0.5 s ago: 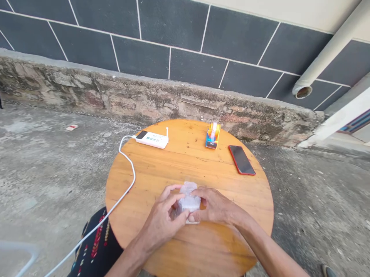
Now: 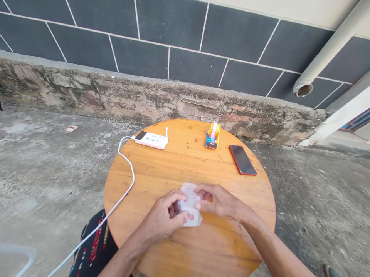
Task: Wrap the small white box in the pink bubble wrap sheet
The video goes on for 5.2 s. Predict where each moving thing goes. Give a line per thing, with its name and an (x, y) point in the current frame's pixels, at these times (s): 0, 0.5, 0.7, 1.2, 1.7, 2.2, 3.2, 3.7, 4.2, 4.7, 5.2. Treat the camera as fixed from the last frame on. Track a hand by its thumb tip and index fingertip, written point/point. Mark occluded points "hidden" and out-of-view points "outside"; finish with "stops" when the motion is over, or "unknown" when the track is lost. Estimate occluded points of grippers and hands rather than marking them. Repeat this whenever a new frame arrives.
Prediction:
left hand: (187, 214)/(189, 203) (189, 218)/(192, 206) (189, 217)/(193, 207) (190, 214)/(192, 204) (187, 215)/(193, 206) (190, 209)/(193, 206) (189, 203)/(191, 196) (189, 206)/(192, 199) stops
right hand: (196, 207)/(194, 199) (192, 189)/(189, 185) (190, 189)/(187, 190) (201, 187)/(200, 191) (195, 217)/(190, 204) (195, 213)/(191, 196) (197, 209)/(193, 204) (204, 191)/(197, 191) (199, 185)/(197, 188) (198, 193)/(194, 196) (204, 187)/(201, 189)

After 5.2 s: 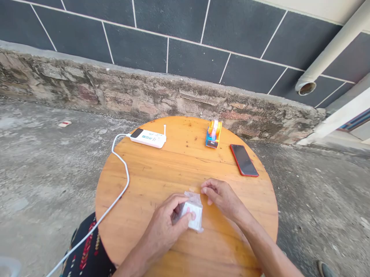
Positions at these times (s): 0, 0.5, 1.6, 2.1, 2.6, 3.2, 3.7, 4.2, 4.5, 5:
left hand: (188, 214)/(192, 205) (187, 215)/(192, 206) (190, 213)/(193, 205) (187, 211)/(192, 203) (187, 210)/(191, 203) (183, 228)/(190, 196) (185, 225)/(193, 199) (185, 224)/(193, 199) (186, 224)/(193, 200) (187, 222)/(193, 198)
right hand: (204, 190)/(200, 192) (197, 189)/(202, 201) (196, 192)/(197, 197) (196, 196)/(197, 203) (196, 205)/(192, 214) (197, 207)/(189, 213) (199, 210)/(189, 210) (203, 217)/(190, 213) (207, 219)/(195, 214) (199, 229)/(204, 195)

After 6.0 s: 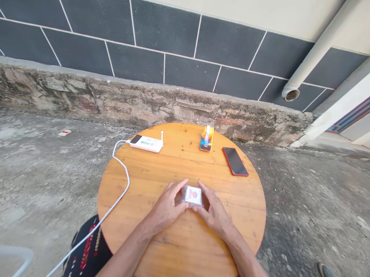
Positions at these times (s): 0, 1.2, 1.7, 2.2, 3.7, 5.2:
left hand: (185, 203)/(187, 180) (181, 207)/(186, 182) (176, 206)/(184, 182) (174, 205)/(185, 182) (177, 207)/(186, 182) (181, 206)/(186, 179)

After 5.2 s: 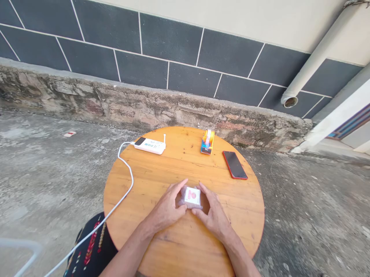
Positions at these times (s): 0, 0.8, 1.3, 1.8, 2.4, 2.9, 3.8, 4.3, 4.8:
left hand: (182, 205)/(187, 179) (169, 182)/(169, 176) (169, 182)/(169, 177) (172, 185)/(174, 178) (186, 204)/(188, 180) stops
right hand: (195, 209)/(200, 184) (226, 225)/(220, 217) unknown

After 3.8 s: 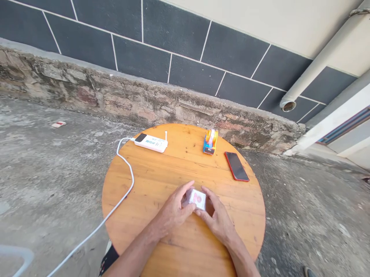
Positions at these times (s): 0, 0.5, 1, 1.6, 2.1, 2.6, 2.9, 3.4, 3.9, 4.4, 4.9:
left hand: (191, 205)/(193, 182) (190, 206)/(192, 182) (190, 205)/(193, 184) (193, 206)/(193, 181) (188, 209)/(193, 179) (194, 212)/(191, 179) (191, 199)/(190, 183) (190, 204)/(192, 200) (194, 208)/(193, 208) (194, 206)/(192, 204) (174, 194)/(177, 193)
right hand: (198, 209)/(203, 188) (201, 204)/(199, 193) (202, 195)/(199, 196) (203, 190)/(201, 193) (208, 180)/(207, 185) (211, 171)/(212, 179) (211, 169)/(211, 174) (209, 162)/(209, 166) (208, 156)/(207, 159) (209, 176)/(215, 182) (227, 210)/(229, 221)

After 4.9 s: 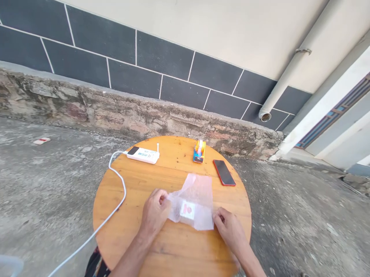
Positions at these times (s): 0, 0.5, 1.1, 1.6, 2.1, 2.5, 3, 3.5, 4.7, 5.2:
small white box: (187, 211) (187, 211) (187, 211) (187, 211) (187, 211) (187, 211) (187, 211) (187, 211) (227, 208) (234, 212)
pink bubble wrap sheet: (192, 203) (191, 202) (188, 194) (187, 195) (188, 212) (184, 212) (185, 215) (189, 214) (184, 212) (184, 212)
left hand: (166, 201)/(169, 200) (176, 188)/(174, 186) (166, 187)/(167, 189) (164, 187)/(166, 190) (165, 188)/(167, 188) (176, 204)/(180, 194) (172, 233)/(173, 236) (169, 233)/(175, 214) (169, 233)/(177, 218) (169, 234)/(177, 220)
right hand: (216, 212)/(217, 223) (214, 204)/(212, 201) (214, 197)/(214, 191) (196, 222)/(192, 225) (209, 257)/(203, 256) (205, 220)/(195, 217) (206, 231)/(201, 234) (213, 217)/(207, 208) (226, 213)/(224, 201) (209, 233)/(196, 217)

